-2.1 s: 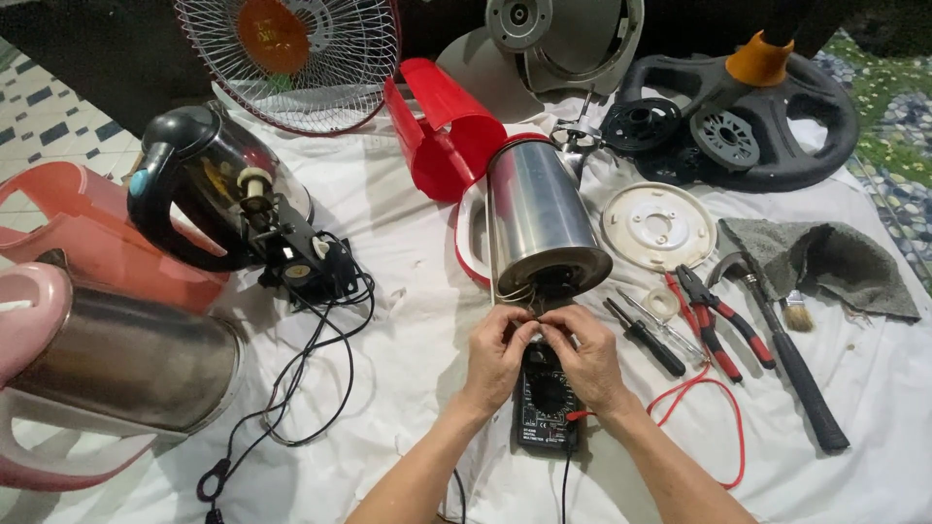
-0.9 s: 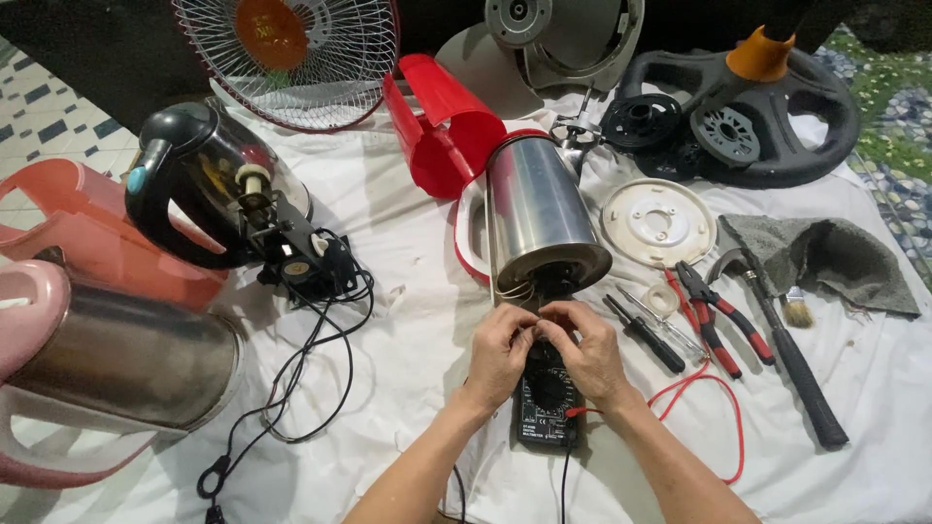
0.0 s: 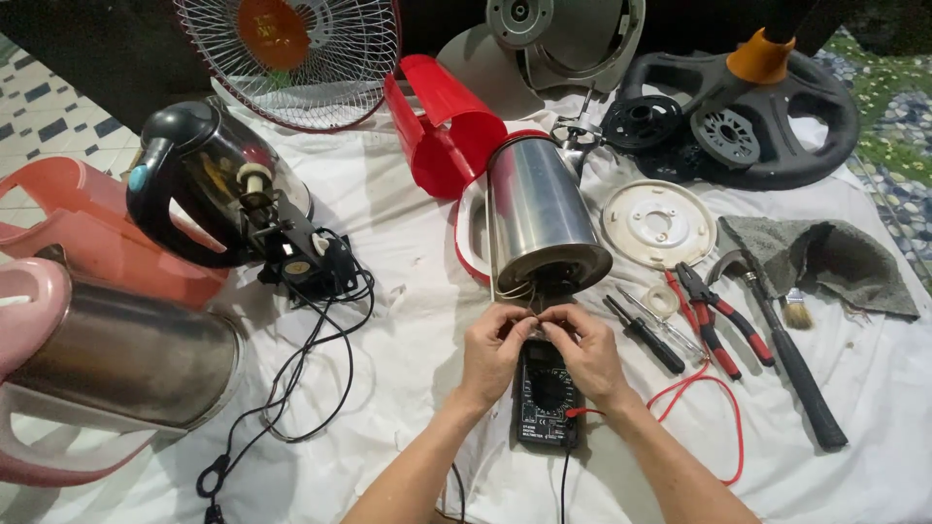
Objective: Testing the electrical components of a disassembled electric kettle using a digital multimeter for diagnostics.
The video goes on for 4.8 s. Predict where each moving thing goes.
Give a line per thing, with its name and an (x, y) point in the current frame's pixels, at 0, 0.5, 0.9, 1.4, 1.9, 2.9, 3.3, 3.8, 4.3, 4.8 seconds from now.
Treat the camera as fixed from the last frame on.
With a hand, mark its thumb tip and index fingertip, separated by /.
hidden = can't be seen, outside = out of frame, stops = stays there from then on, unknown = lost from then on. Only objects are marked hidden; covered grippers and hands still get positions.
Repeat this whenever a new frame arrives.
red and black pliers: (709, 306) (709, 306) (709, 306) (709, 306) (709, 306) (704, 309) (720, 316) (631, 303) (679, 317) (580, 338)
thin kettle wires: (534, 314) (534, 314) (532, 313) (527, 305) (533, 307) (529, 303) (538, 300) (528, 295) (530, 299) (538, 306)
left hand: (533, 316)/(531, 314) (527, 314)/(528, 311) (526, 314)/(525, 310) (496, 297)/(497, 296) (511, 305)/(510, 305) (530, 312)/(532, 309) (546, 308)/(548, 304) (527, 304)/(532, 300) (531, 310)/(537, 306) (547, 321)/(548, 306)
right hand: (544, 324)/(536, 315) (538, 325)/(536, 320) (535, 326)/(534, 321) (550, 314)/(550, 312) (539, 317)/(540, 314) (719, 311)/(723, 319) (737, 322)/(737, 327) (640, 336)/(646, 313) (646, 358)/(643, 332) (569, 381)/(551, 346)

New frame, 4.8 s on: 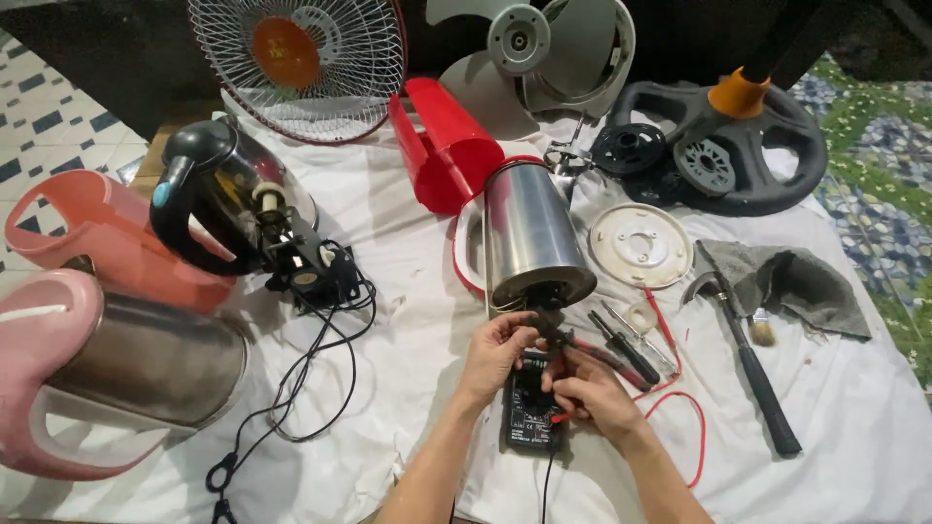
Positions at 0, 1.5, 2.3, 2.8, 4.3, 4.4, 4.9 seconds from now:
right hand: (553, 385)/(538, 353) (586, 369)/(562, 346) (602, 373)/(558, 323) stops

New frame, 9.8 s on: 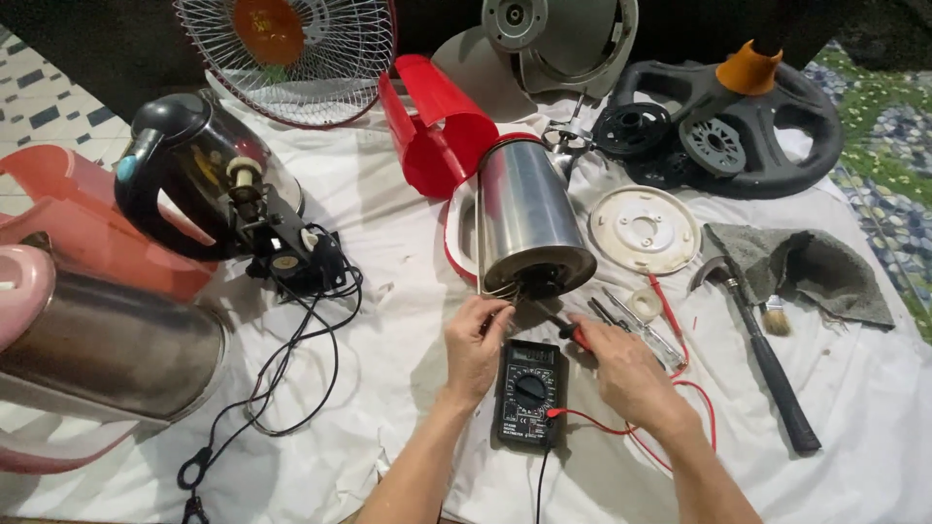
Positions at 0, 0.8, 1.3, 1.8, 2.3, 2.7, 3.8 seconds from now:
right hand: (600, 355)/(572, 314) (601, 366)/(559, 317) (608, 363)/(566, 313) (607, 361)/(564, 317) (608, 367)/(560, 323) (605, 372)/(559, 322) (606, 376)/(557, 318)

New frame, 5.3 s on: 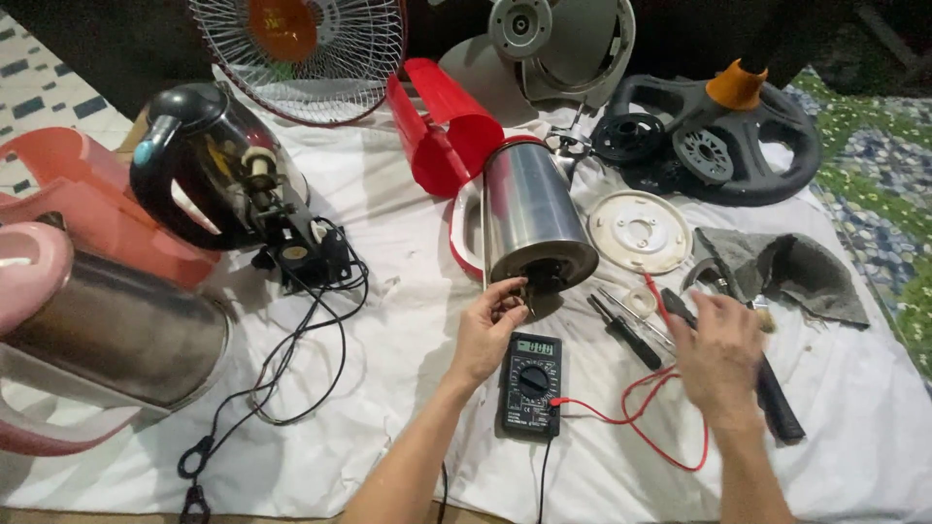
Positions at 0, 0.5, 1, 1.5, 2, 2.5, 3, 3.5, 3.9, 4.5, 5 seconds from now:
left hand: (524, 310)/(527, 281) (529, 310)/(531, 284) (531, 310)/(533, 288) (523, 305)/(528, 305) (519, 301)/(525, 297) (523, 304)/(528, 296) (519, 308)/(522, 305) (517, 305)/(519, 300) (522, 308)/(525, 303) stops
right hand: (672, 318)/(693, 294) (534, 310)/(531, 303) (535, 311)/(534, 305) (537, 313)/(527, 307) (553, 302)/(549, 291) (529, 316)/(530, 307) (591, 249)/(591, 233) (529, 326)/(530, 317) (530, 317)/(526, 311) stops

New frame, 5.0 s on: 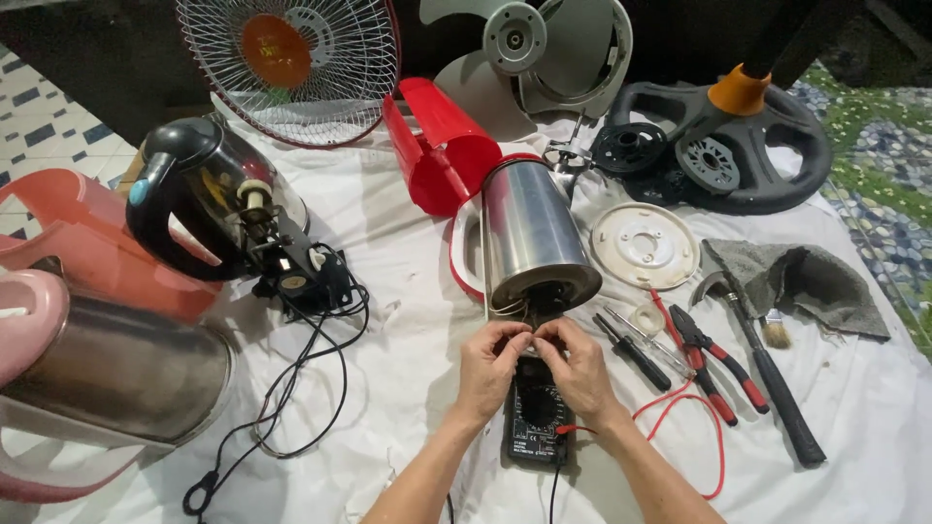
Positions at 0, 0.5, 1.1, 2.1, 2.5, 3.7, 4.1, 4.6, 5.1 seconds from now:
left hand: (527, 332)/(527, 330) (497, 317)/(501, 312) (529, 334)/(532, 328) (526, 330)/(526, 325) (521, 328)/(518, 320) (532, 336)/(534, 335) (533, 333)/(536, 329) (534, 332)/(540, 332) (534, 335)/(545, 342)
right hand: (535, 339)/(532, 337) (541, 329)/(543, 325) (539, 332)/(534, 326) (535, 340)/(530, 338) (526, 336)/(527, 329) (537, 330)/(531, 321) (552, 324)/(550, 321) (551, 325)/(549, 322) (541, 327)/(539, 328)

